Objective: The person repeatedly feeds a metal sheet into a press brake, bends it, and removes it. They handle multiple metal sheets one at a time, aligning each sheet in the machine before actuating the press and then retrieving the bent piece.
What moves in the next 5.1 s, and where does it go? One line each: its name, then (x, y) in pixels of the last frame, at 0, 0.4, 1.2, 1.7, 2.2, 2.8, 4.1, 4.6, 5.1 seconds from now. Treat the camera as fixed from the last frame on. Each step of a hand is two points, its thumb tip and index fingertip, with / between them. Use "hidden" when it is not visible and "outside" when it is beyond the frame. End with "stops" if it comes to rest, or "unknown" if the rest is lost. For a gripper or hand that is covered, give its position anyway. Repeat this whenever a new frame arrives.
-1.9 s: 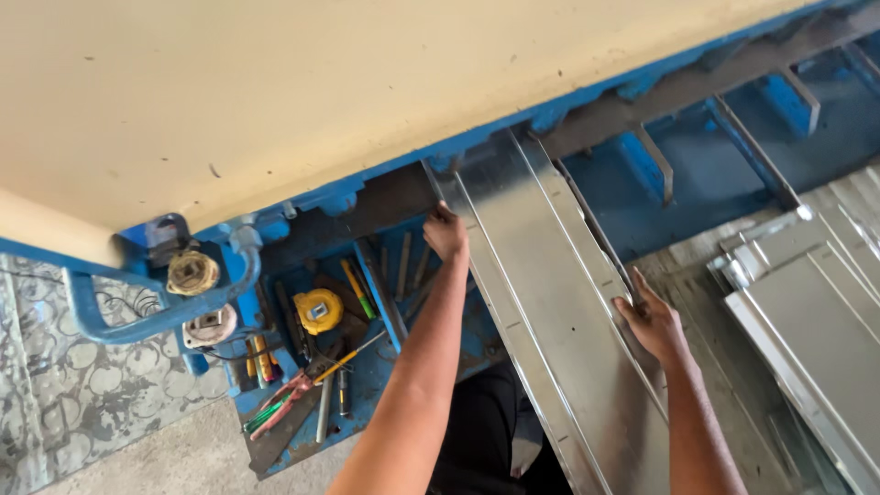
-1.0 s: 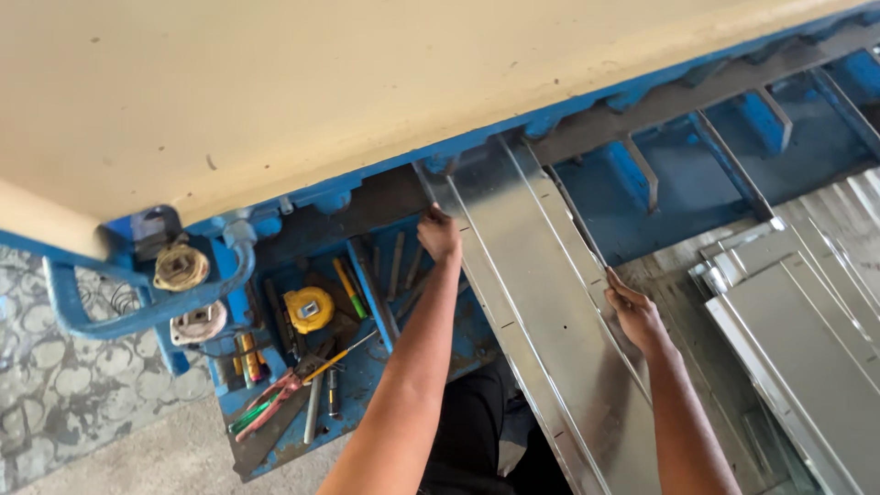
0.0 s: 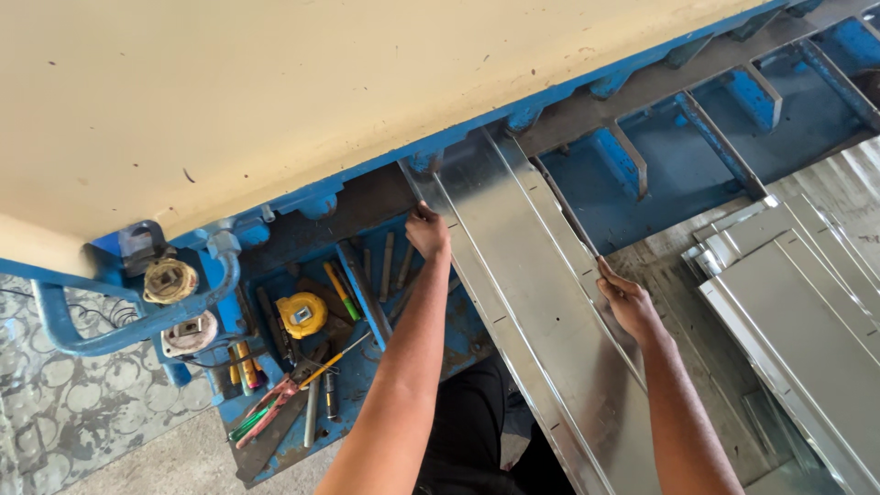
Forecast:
ribbed galvanized metal sheet: (545, 308) (545, 306) (547, 301) (551, 306) (547, 303) (524, 303) (527, 284) (509, 211) (548, 285)
left hand: (422, 201)/(427, 206) (423, 200)/(428, 205) (425, 199)/(431, 208) (428, 198)/(434, 204) (423, 193)/(427, 201) (418, 206)/(420, 208) (405, 260)/(384, 239) outside outside
right hand: (598, 281)/(602, 260) (598, 280)/(602, 259) (599, 280)/(602, 260) (605, 280)/(607, 259) (598, 275)/(599, 256) (598, 271)/(601, 250) (584, 255)/(592, 225) (500, 252)/(502, 220) (511, 274)/(522, 241)

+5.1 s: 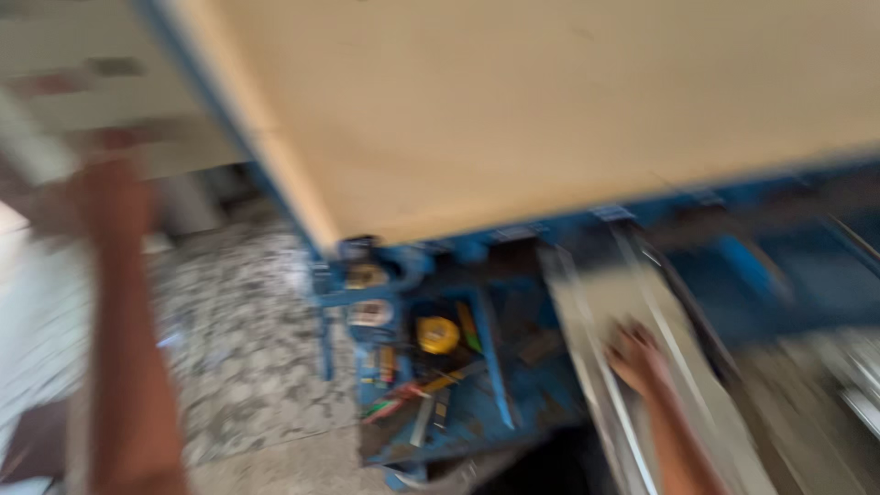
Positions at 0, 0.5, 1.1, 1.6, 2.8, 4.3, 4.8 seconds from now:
ribbed galvanized metal sheet: (639, 364) (630, 379) (622, 359) (626, 347) (622, 346) stops
left hand: (134, 156)/(125, 147) (544, 331)/(527, 316) (537, 275)/(538, 283) (535, 266)/(537, 273) stops
right hand: (602, 346)/(616, 318) (700, 416)/(732, 400) (700, 378)/(720, 358) (692, 350)/(696, 333) (689, 348)/(692, 332) (686, 347)/(688, 330) (693, 351)/(694, 335)

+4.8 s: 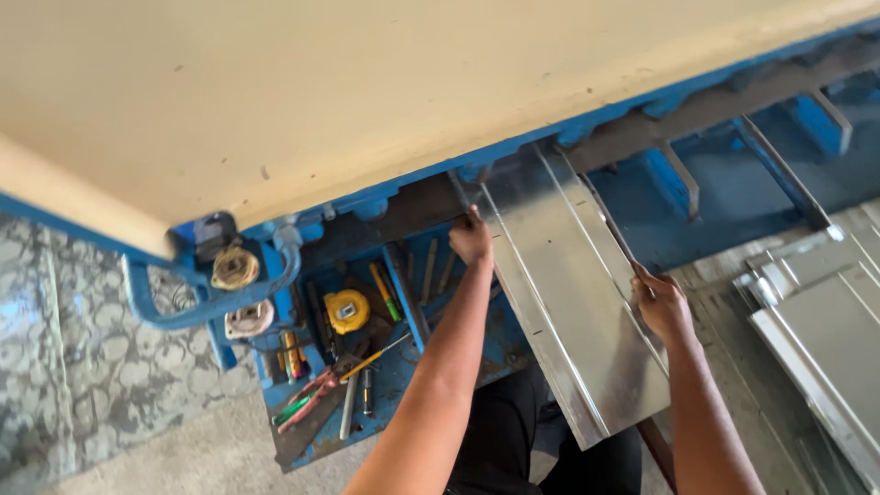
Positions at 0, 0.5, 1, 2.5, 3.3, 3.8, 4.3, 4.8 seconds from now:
ribbed galvanized metal sheet: (564, 282) (568, 287) (559, 284) (545, 260) (538, 252) (534, 243) stops
left hand: (472, 205)/(473, 216) (471, 207)/(474, 220) (471, 206)/(474, 220) (472, 227)/(476, 219) (467, 224)/(469, 228) stops
right hand: (635, 281)/(636, 263) (634, 279)/(634, 262) (637, 279)/(637, 263) (606, 329)/(609, 270) (593, 300)/(599, 247) (590, 294)/(604, 244) (592, 298)/(604, 246) (593, 302)/(605, 246)

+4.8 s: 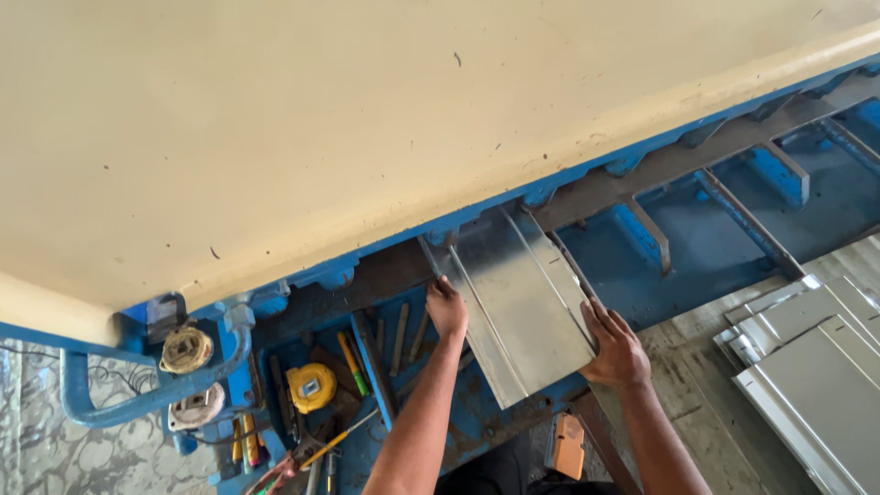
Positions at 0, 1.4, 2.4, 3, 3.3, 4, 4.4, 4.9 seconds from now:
right hand: (577, 357)/(585, 299) (573, 345)/(582, 293) (571, 341)/(582, 292) (574, 345)/(580, 294) (570, 342)/(580, 294) stops

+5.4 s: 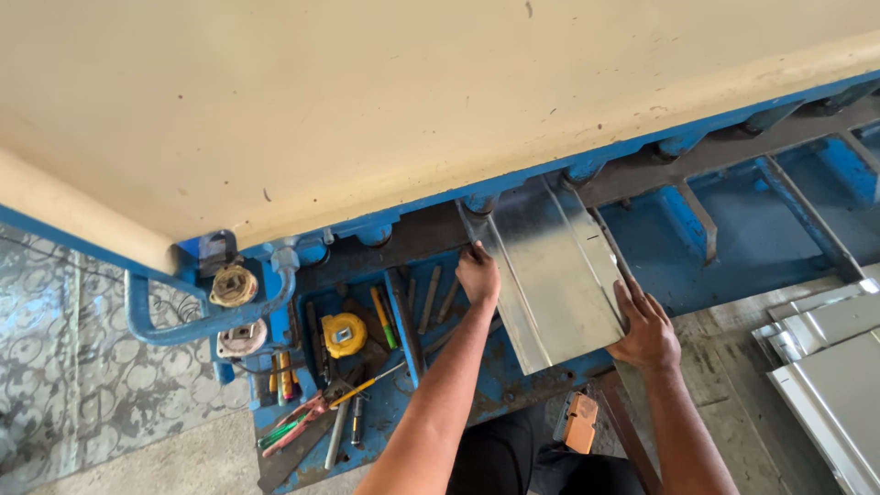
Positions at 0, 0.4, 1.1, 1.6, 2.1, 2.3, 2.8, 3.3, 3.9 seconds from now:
ribbed galvanized metal sheet: (543, 272) (544, 272) (539, 263) (530, 234) (528, 229) (527, 229) (529, 226) (524, 220) (522, 222)
left hand: (477, 241)/(481, 250) (476, 240)/(481, 250) (507, 310)/(502, 316) (486, 260)/(488, 266) (480, 246)/(487, 253) (481, 245)/(488, 255) (480, 242)/(487, 251) (475, 240)/(484, 258) (473, 241)/(484, 250)
right hand: (599, 325)/(618, 280) (603, 326)/(617, 280) (596, 314)/(612, 258) (585, 264)/(602, 226) (575, 247)/(593, 213) (574, 247)/(591, 213) stops

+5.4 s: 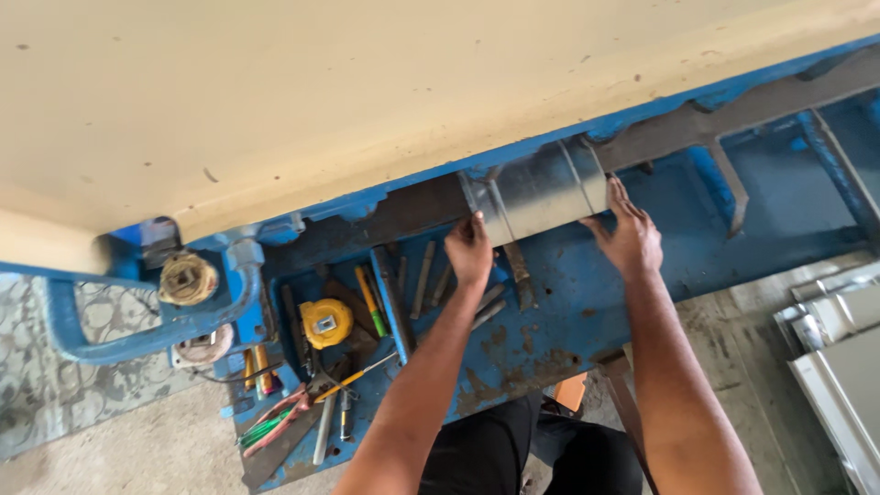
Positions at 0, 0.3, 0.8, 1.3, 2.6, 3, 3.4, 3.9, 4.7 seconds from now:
ribbed galvanized metal sheet: (847, 399) (847, 399) (847, 399) (847, 399) (847, 399) (847, 399) outside outside (667, 445)
left hand: (477, 212)/(487, 226) (477, 211)/(486, 223) (477, 213)/(487, 227) (475, 214)/(485, 226) (504, 239)/(506, 247) outside unknown
right hand: (581, 218)/(612, 176) (576, 222)/(608, 177) (578, 221)/(606, 178) (577, 223)/(605, 179) (564, 288)/(578, 278) (735, 426)/(744, 408) outside outside/(716, 454) (597, 367)/(625, 336)

